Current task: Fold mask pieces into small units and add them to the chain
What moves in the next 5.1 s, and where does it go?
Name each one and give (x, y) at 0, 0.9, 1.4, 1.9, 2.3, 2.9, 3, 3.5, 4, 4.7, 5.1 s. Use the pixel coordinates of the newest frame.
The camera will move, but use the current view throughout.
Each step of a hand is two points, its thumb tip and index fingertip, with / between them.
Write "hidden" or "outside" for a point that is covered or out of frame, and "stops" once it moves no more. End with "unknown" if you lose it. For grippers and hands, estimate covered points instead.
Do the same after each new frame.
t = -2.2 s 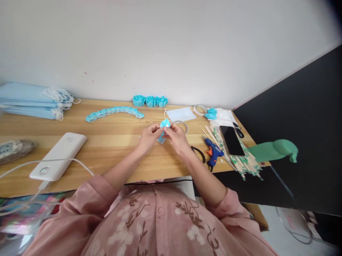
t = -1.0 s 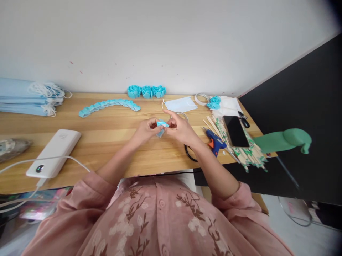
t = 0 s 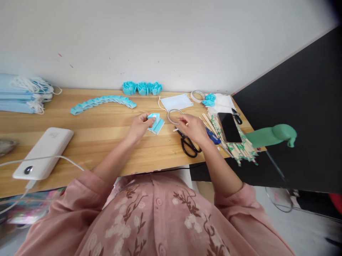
folded blue mask unit: (153, 117) (154, 118) (159, 121) (159, 121) (154, 116) (158, 120) (157, 121) (158, 123) stops
small piece of white tape: (175, 130) (178, 127) (179, 122) (169, 124) (166, 118) (166, 127) (169, 128) (162, 127) stops
left hand: (157, 118)/(152, 122) (158, 119)/(154, 123) (162, 122)/(161, 123) (162, 121)/(162, 121) (158, 118)/(158, 118) (161, 120)/(161, 121) (161, 120)/(160, 121) (163, 123)/(160, 125) stops
right hand: (180, 122)/(176, 119) (181, 128)/(178, 129) (182, 121)/(181, 122) (173, 126)/(169, 127) (170, 130)/(163, 123) (170, 125)/(171, 128) (171, 126)/(172, 129) (164, 126)/(166, 128) stops

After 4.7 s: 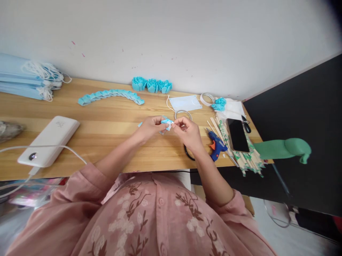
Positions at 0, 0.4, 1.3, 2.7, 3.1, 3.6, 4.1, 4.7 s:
folded blue mask unit: (167, 124) (167, 123) (166, 123) (168, 123) (168, 123) (168, 115) (164, 114) (167, 117)
left hand: (173, 125)/(168, 127) (173, 125)/(169, 127) (172, 125)/(168, 127) (172, 128)/(169, 127) (172, 127)/(168, 128) (169, 119)/(163, 122) (167, 118)/(159, 122) (166, 120)/(162, 125)
right hand: (172, 125)/(174, 126) (172, 125)/(174, 126) (172, 126)/(173, 125) (179, 121)/(178, 112) (173, 125)/(171, 112) (172, 120)/(173, 109) (165, 115)/(164, 107) (166, 116)/(164, 107)

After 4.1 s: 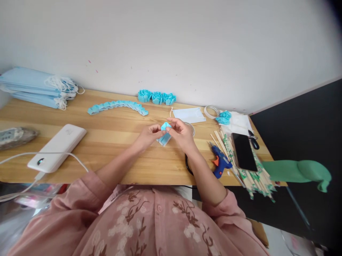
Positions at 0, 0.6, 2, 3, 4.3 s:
right hand: (167, 128)/(166, 120) (167, 129)/(166, 120) (172, 127)/(171, 122) (168, 130)/(165, 132) (169, 130)/(167, 132)

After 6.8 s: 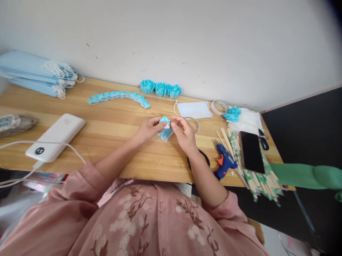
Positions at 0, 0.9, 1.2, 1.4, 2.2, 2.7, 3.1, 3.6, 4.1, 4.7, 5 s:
folded blue mask unit: (165, 122) (169, 122) (170, 121) (169, 121) (169, 118) (165, 122) (166, 122) (164, 120) (146, 106) (119, 124) (119, 124)
left hand: (169, 123)/(162, 129) (170, 126)/(161, 130) (171, 125)/(162, 130) (169, 122)/(164, 126) (169, 122)/(163, 126) (167, 122)/(163, 125) (167, 122)/(163, 126) (162, 118)/(160, 122) (142, 106)/(145, 104) (139, 132)/(144, 133) (140, 133)/(144, 135)
right hand: (172, 123)/(171, 118) (170, 125)/(172, 115) (171, 124)/(173, 113) (175, 122)/(173, 112) (174, 122)/(176, 109) (172, 124)/(173, 113) (170, 125)/(169, 128) (173, 123)/(171, 125) (176, 122)/(172, 125) (171, 123)/(169, 125) (162, 129)/(161, 127)

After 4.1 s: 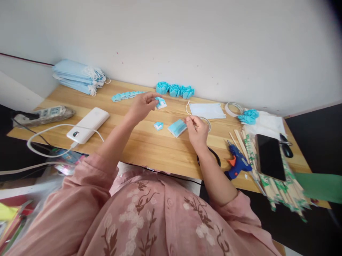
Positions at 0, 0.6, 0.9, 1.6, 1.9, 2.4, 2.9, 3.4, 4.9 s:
folded blue mask unit: (161, 103) (136, 119) stops
folded blue mask unit: (159, 126) (159, 126) (159, 126) (157, 128) (157, 125) (161, 129) (169, 128) (153, 116) (152, 115)
left hand: (157, 102)/(160, 101) (153, 126)/(157, 128) (154, 127)/(157, 130) (154, 125)/(156, 124) (154, 124)/(152, 128) (157, 128)/(155, 131) (166, 132)/(159, 135) (152, 111)/(153, 107) (177, 135)/(179, 136)
right hand: (187, 118)/(184, 122) (182, 119)/(181, 121) (174, 123)/(173, 123) (161, 126)/(154, 117) (161, 123)/(159, 112) (164, 122)/(163, 115) (172, 123)/(171, 113) (198, 129)/(196, 129) (219, 146)/(214, 138)

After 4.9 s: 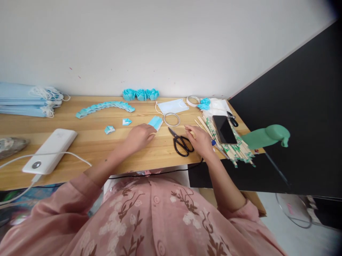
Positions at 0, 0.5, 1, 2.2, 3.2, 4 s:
flat blue and white mask piece: (156, 124) (152, 121) (151, 110) (147, 110) (147, 112) (149, 113)
left hand: (153, 134)/(155, 134) (150, 126)/(150, 129) (149, 119)/(150, 119) (147, 113)/(148, 110) (144, 116)/(144, 112) (145, 116)/(145, 113)
right hand: (188, 132)/(183, 127) (170, 131)/(165, 126) (153, 115)/(154, 102) (156, 109)/(155, 102) (219, 143)/(221, 132) (196, 150)/(192, 140)

